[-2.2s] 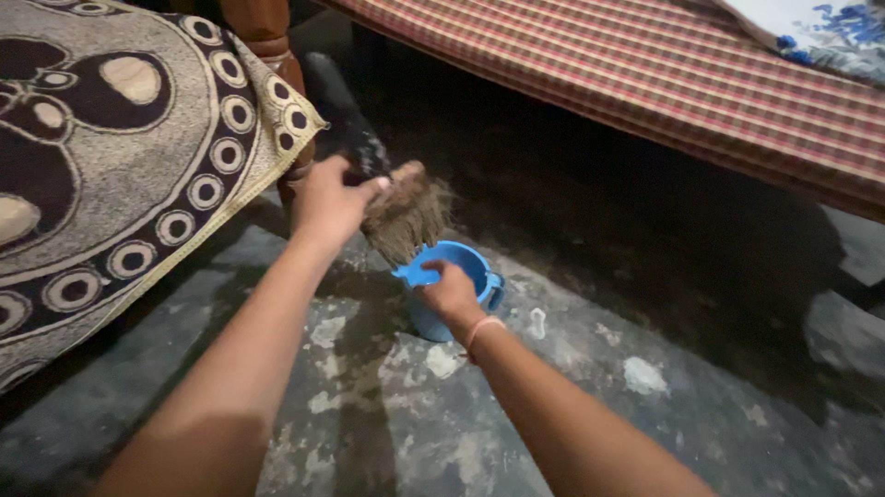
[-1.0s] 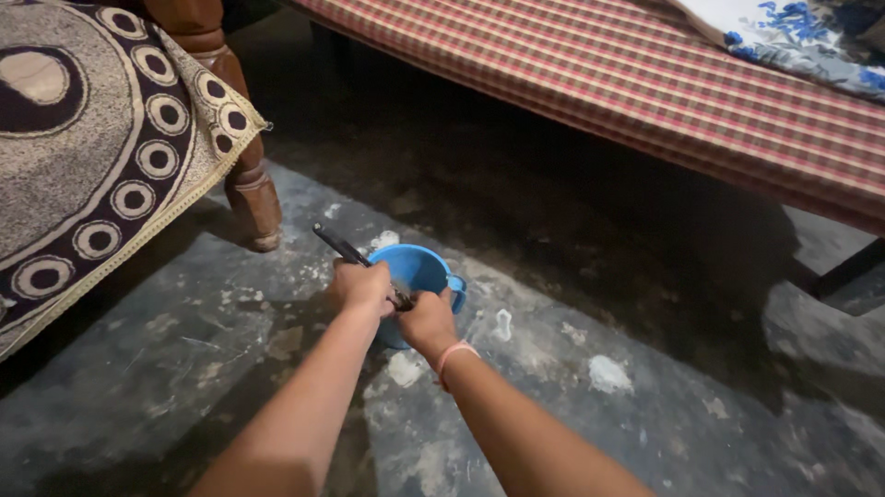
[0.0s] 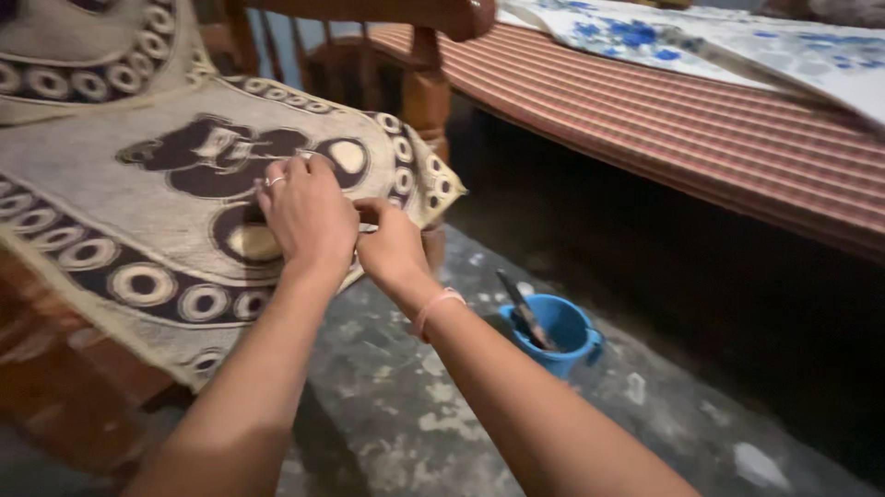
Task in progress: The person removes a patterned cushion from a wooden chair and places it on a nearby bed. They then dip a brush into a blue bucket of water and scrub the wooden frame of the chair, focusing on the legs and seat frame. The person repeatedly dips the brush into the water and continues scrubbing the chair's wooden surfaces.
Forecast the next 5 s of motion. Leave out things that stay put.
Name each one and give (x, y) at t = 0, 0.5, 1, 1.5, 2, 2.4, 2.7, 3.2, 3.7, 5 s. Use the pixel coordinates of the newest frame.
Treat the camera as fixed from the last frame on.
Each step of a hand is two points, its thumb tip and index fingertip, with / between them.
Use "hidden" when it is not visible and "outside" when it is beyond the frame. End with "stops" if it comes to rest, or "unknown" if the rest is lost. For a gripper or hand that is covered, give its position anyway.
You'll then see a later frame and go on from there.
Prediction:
beige and brown bear-pattern chair cover: (214, 186) (188, 179) (209, 172) (332, 173) (442, 140) (517, 92) (596, 71) (663, 91) (714, 37) outside
left hand: (331, 190)/(322, 166) (216, 214)/(217, 217) (326, 114)/(321, 109) (358, 220)/(298, 113) (390, 27)/(388, 21) outside (560, 13)/outside outside outside (589, 65)/(586, 61)
right hand: (357, 233)/(352, 204) (269, 245)/(268, 206) (297, 169)/(343, 117) (438, 92)/(420, 77) (477, 107)/(486, 59) (573, 21)/outside outside (756, 30)/outside outside (587, 64)/(569, 73)

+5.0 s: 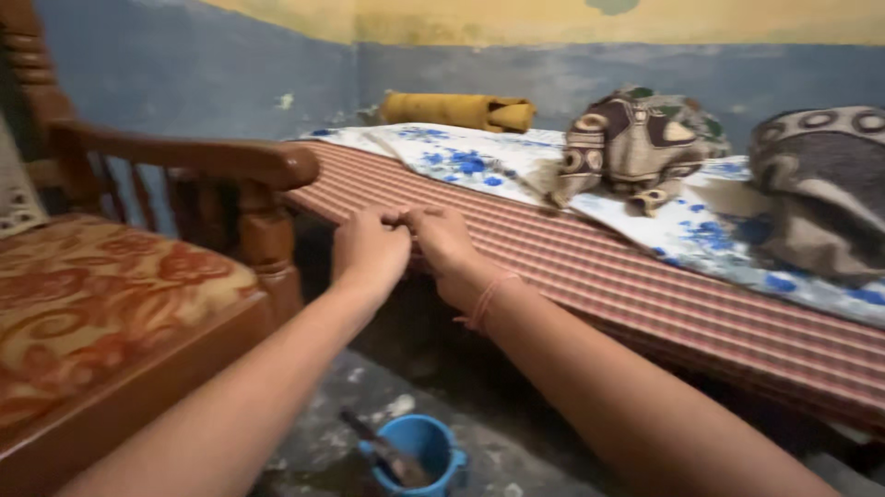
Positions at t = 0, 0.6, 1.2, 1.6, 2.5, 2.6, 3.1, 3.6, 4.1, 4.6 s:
beige and brown bear-pattern chair cover: (17, 186) (17, 186) (17, 186) (17, 186) outside outside outside outside outside outside
left hand: (402, 221)/(402, 216) (20, 219)/(25, 215) outside outside outside outside outside outside outside outside
right hand: (405, 217)/(392, 223) (46, 215)/(43, 203) outside outside outside outside outside outside outside outside/(8, 359)

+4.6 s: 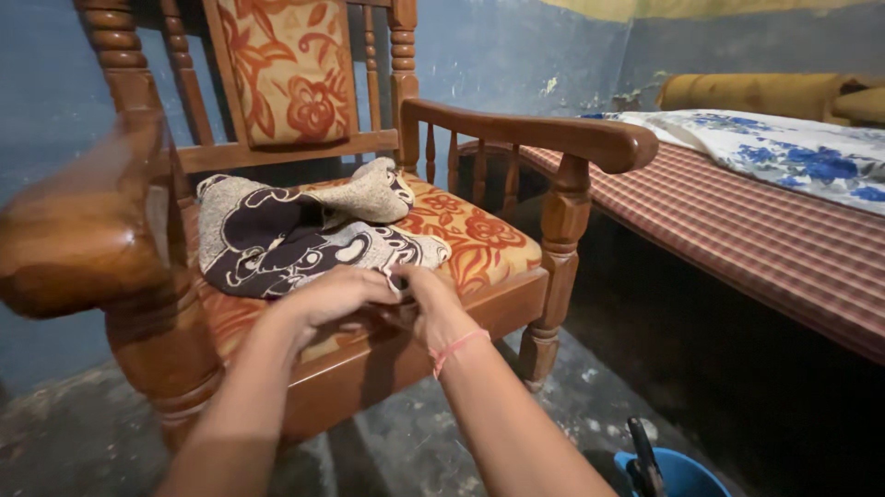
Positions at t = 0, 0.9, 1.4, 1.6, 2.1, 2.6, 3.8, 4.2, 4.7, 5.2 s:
beige and brown bear-pattern chair cover: (311, 235) (319, 263) (345, 251) (353, 246) (365, 248) (389, 231) (390, 155) outside outside outside
left hand: (393, 293)/(395, 306) (305, 268)/(313, 267) (326, 251)/(293, 188) (316, 285)/(296, 214) (361, 216)/(362, 218) (388, 193)/(401, 198) (339, 146)/(360, 149) outside/(693, 23) outside outside
right hand: (392, 265)/(394, 270) (333, 342)/(381, 235) (396, 276)/(388, 248) (426, 260)/(412, 227) (412, 255)/(431, 234) (421, 239)/(450, 211) (408, 190)/(414, 187) (765, 3)/(765, 10) outside outside

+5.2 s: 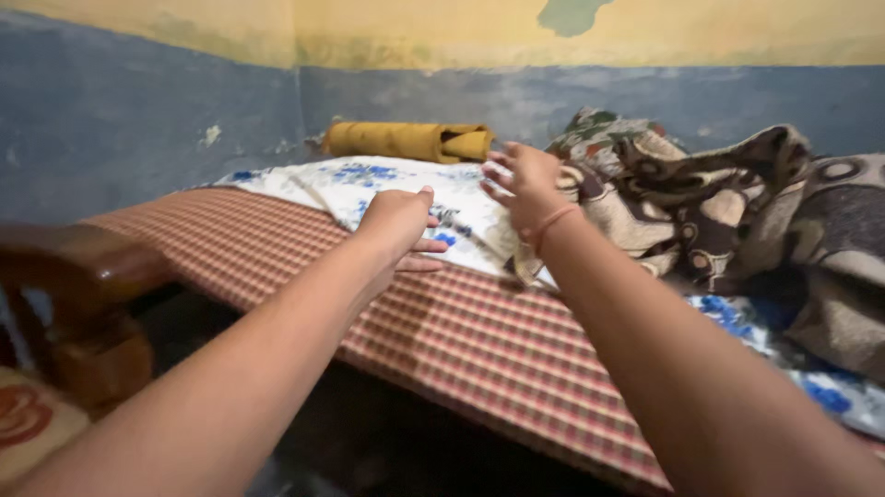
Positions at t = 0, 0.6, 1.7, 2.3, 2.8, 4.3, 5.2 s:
paintbrush with black handle: outside outside outside (398, 491) outside (407, 491) outside
left hand: (432, 188)/(436, 205) (289, 480)/(275, 440) outside (410, 482)/(392, 474) outside outside/(396, 482) outside/(406, 493)
right hand: (510, 148)/(504, 145) (312, 474)/(313, 461) outside outside outside outside outside

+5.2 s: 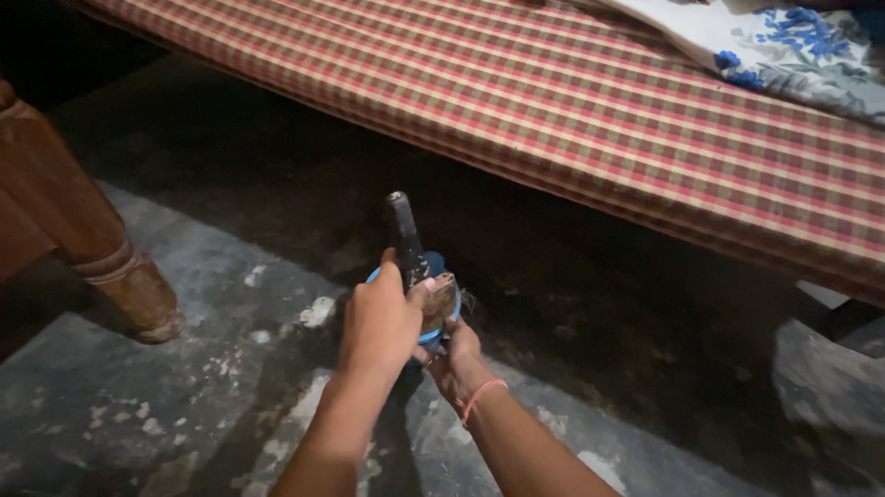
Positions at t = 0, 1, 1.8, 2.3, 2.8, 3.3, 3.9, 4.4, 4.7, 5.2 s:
paintbrush with black handle: (419, 272) (314, 304) (274, 297) (257, 275) (390, 280) (376, 279) (294, 294) (281, 319) (262, 312) (396, 256)
left hand: (427, 284)/(403, 268) (316, 291)/(280, 290) (279, 287)/(240, 287) (270, 265)/(234, 258) (401, 288)/(373, 285) (387, 287)/(366, 272) (289, 272)/(270, 278) (276, 309)/(247, 318) (253, 297)/(219, 293) (415, 246)/(386, 251)
right hand: (451, 317)/(432, 306) (415, 327)/(426, 307) (416, 327)/(430, 311) (417, 326)/(432, 309) (424, 322)/(425, 298) (426, 326)/(424, 306) (416, 330)/(425, 317) (419, 329)/(427, 319) (424, 329)/(432, 320) (435, 331)/(438, 320)

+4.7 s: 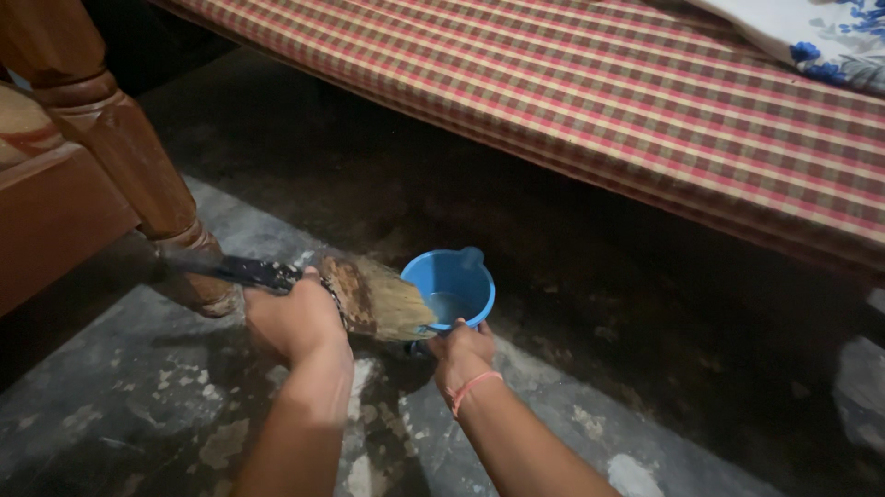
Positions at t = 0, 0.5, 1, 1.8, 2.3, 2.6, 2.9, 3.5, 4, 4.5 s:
paintbrush with black handle: (315, 287) (443, 242) (379, 241) (64, 299) (141, 290) (149, 269) (190, 259) (52, 283) (47, 271) (121, 235)
blue plastic mug: (448, 294) (466, 300) (449, 303) stops
left hand: (308, 272)/(278, 266) (462, 233)/(433, 237) (376, 223)/(358, 234) (66, 320)/outside (88, 300)/(85, 274) (88, 279)/(87, 258) (148, 265)/(145, 242) (13, 274)/(53, 253) outside/(20, 246) (68, 258)/outside
right hand: (460, 319)/(469, 311) (472, 323)/(474, 312) (476, 325)/(467, 328) (117, 248)/(118, 247) (121, 264)/(134, 252) (132, 242)/(137, 234) (164, 235)/(185, 217) outside/(45, 213) outside/(29, 216) (139, 202)/(119, 222)

